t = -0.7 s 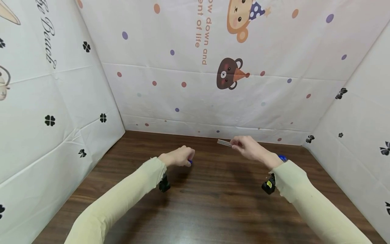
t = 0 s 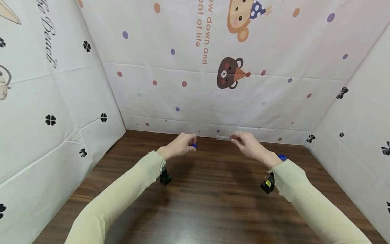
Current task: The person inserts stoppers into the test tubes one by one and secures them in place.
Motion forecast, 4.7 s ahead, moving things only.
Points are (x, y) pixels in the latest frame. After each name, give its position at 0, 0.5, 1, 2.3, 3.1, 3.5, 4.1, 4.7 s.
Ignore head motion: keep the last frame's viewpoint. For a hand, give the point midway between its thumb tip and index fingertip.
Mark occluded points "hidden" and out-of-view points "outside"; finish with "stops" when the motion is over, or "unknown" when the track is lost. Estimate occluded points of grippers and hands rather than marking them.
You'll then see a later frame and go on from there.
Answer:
clear test tube: (233, 140) (232, 141) (229, 143) (225, 145) stops
blue stopper: (194, 146) (196, 144) (198, 143) (205, 144) (206, 144) stops
left hand: (196, 149) (198, 147) (200, 146) (207, 147) stops
right hand: (232, 141) (230, 143) (228, 145) (223, 146) (220, 145) stops

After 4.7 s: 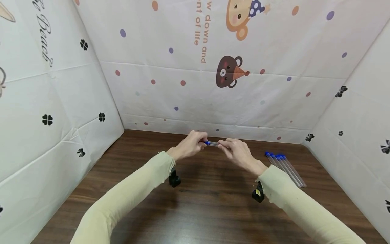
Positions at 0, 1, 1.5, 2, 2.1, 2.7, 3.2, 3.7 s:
clear test tube: (225, 146) (226, 147) (225, 144) (235, 136) (239, 136) (261, 148) (270, 158) (271, 164)
blue stopper: (208, 143) (209, 144) (208, 142) (218, 128) (223, 124) (247, 131) (258, 142) (260, 150)
left hand: (207, 146) (208, 147) (208, 144) (198, 142) (196, 143) (192, 145) stops
right hand: (219, 146) (219, 148) (218, 144) (231, 134) (235, 132) (257, 143) (267, 154) (271, 162)

